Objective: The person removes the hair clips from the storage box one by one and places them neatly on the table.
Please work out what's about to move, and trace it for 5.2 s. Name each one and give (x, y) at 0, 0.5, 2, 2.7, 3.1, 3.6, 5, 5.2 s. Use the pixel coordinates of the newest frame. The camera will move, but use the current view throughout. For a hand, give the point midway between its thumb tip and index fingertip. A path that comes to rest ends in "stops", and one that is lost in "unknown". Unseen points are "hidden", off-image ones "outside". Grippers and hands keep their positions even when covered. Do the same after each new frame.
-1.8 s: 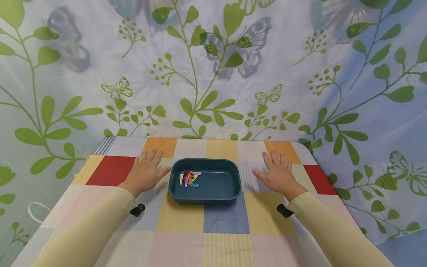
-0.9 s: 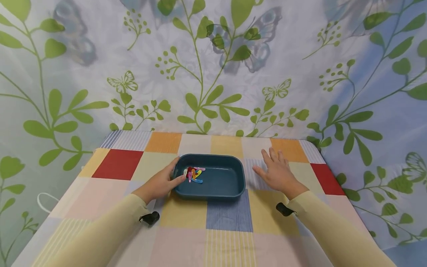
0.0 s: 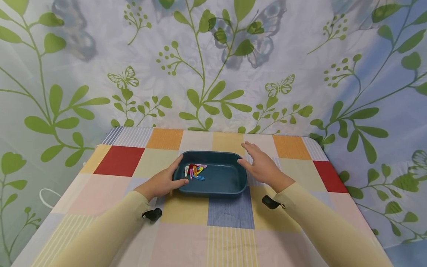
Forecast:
right hand: (244, 153) (223, 151) (203, 165) (203, 170) stops

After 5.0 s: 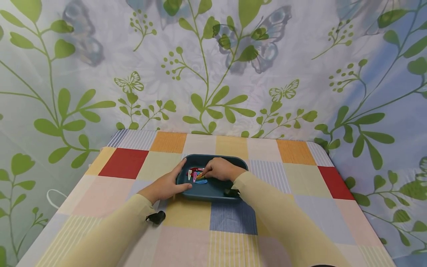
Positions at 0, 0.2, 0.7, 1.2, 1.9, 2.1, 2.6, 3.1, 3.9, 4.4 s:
yellow hair clip: (201, 177) (200, 176) (203, 170) (216, 160) (248, 155) (254, 158) (259, 163) (261, 168) (261, 176) (259, 176)
right hand: (206, 177) (206, 175) (209, 171) (222, 161) (255, 157) (261, 159) (266, 164) (266, 167) (263, 176) (262, 177)

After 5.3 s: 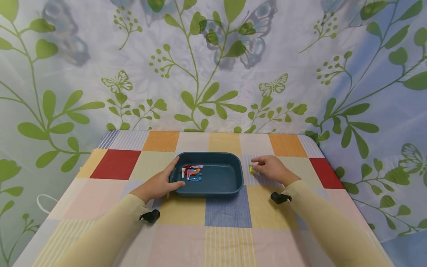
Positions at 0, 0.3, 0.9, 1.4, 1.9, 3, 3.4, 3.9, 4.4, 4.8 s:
right hand: (255, 165) (248, 155) (218, 155) (205, 161) (200, 173) (200, 177) stops

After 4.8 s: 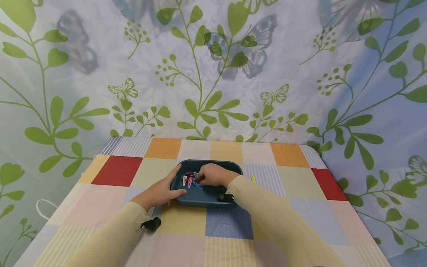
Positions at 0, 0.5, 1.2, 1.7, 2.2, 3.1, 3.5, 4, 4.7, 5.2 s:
orange hair clip: (197, 179) (198, 177) (212, 164) (242, 156) (260, 166) (261, 175) (259, 177) stops
right hand: (199, 185) (200, 180) (217, 165) (243, 157) (262, 165) (264, 178) (261, 179) stops

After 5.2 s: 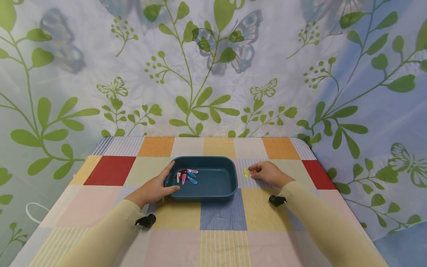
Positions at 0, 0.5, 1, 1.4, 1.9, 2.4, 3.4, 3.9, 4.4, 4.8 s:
right hand: (253, 174) (253, 174) (255, 169) (237, 155) (205, 163) (195, 172) (192, 176) (192, 178) (195, 177) (200, 174)

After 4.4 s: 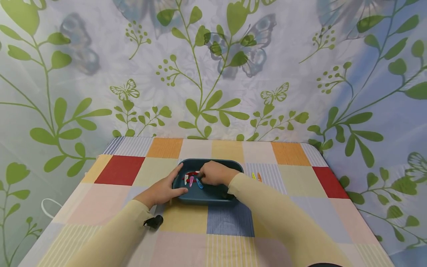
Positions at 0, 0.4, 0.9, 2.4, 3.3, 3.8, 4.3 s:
blue hair clip: hidden hidden hidden (269, 161) (270, 169) (270, 172) (267, 176)
right hand: (203, 180) (208, 177) (212, 174) (269, 160) (273, 168) (272, 172) (269, 177)

